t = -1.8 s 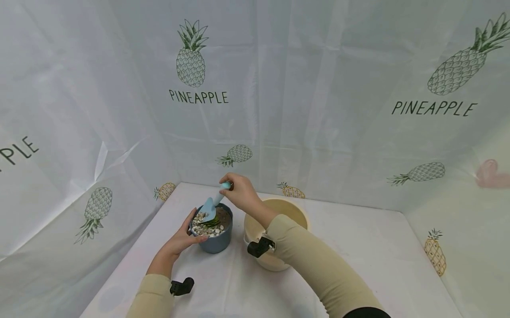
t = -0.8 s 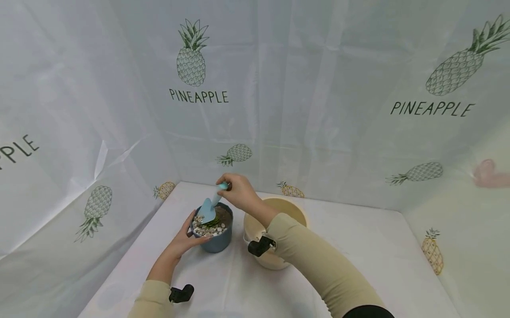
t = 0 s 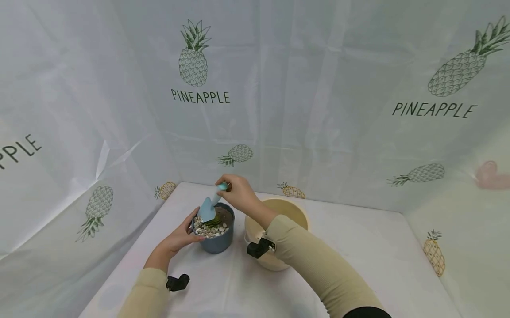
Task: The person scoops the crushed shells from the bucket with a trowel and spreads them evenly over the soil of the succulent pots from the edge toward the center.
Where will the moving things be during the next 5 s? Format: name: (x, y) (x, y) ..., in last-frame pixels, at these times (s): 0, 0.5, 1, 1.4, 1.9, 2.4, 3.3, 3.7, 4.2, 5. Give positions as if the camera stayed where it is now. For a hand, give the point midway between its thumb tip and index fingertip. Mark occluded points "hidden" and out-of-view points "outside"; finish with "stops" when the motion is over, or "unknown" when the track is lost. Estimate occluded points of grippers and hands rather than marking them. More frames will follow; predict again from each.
light blue trowel: (211, 204) (214, 204) (229, 200) (252, 200) (279, 199) (287, 216) (292, 222) (292, 228) (290, 233) (287, 236)
left hand: (200, 224) (200, 225) (199, 223) (212, 212) (249, 226) (257, 226) stops
right hand: (215, 191) (220, 191) (240, 187) (269, 191) (306, 199) (307, 216) (304, 222) (303, 228) (304, 232) (299, 227)

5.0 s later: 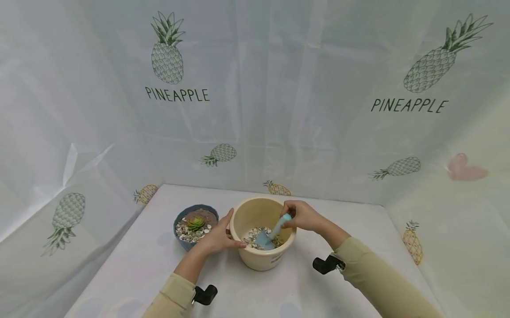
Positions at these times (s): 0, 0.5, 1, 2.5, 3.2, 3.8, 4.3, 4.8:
light blue trowel: (271, 235) (267, 232) (266, 231) (267, 226) (270, 221) (269, 222) (272, 223) (269, 219)
left hand: (239, 229) (239, 228) (238, 229) (226, 230) (188, 223) stops
right hand: (283, 225) (284, 216) (285, 215) (297, 218) (303, 218) (302, 221) (305, 221) (302, 214)

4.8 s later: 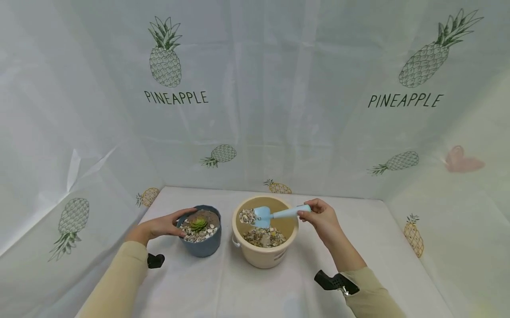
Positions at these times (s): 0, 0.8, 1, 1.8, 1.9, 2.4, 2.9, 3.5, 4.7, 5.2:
light blue trowel: (270, 216) (258, 211) (249, 212) (222, 219) (220, 219) (215, 220) (209, 222) (205, 223) (196, 215) (196, 213)
right hand: (303, 211) (290, 204) (280, 205) (251, 210) (248, 210) (239, 211) (228, 211) (222, 211) (200, 196) (201, 194)

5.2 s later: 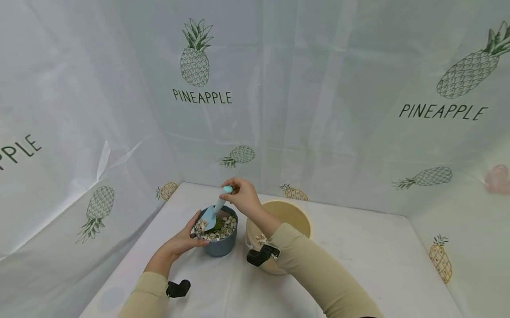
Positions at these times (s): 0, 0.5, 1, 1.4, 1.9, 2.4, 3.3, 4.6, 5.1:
light blue trowel: (214, 212) (213, 208) (214, 206) (216, 204) (218, 203) (224, 202) (259, 202) (284, 226) (279, 226)
left hand: (203, 229) (203, 229) (203, 229) (203, 228) (203, 228) (203, 228) (204, 225) (257, 233) (257, 233)
right hand: (220, 193) (221, 191) (222, 190) (224, 188) (227, 185) (234, 185) (281, 191) (296, 225) (290, 218)

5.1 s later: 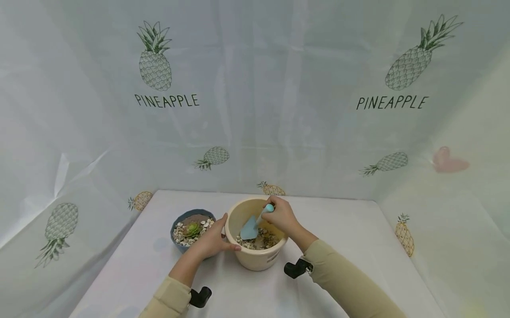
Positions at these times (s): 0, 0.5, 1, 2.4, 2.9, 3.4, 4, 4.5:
light blue trowel: (255, 223) (255, 224) (253, 228) (256, 234) (260, 233) (260, 231) (263, 226) (264, 219)
right hand: (265, 214) (264, 216) (260, 220) (264, 226) (271, 216) (271, 210) (281, 206) (287, 201)

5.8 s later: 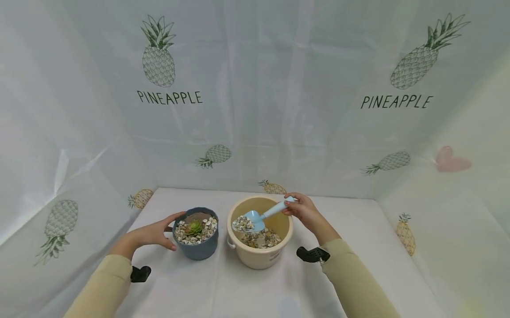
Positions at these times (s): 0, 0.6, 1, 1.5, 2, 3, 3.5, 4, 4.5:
light blue trowel: (261, 218) (261, 216) (255, 213) (239, 213) (227, 217) (206, 221) (205, 223) stops
blue succulent pot: (196, 233) (196, 234) (196, 234) (195, 237) (195, 238) (194, 241) (194, 241) stops
left hand: (178, 232) (182, 228) (181, 229) (181, 234) (181, 238) (176, 244) (178, 239) (179, 239) (181, 243)
right hand: (286, 202) (286, 199) (281, 195) (268, 198) (254, 201) (230, 206) (229, 208) (226, 207) (221, 204)

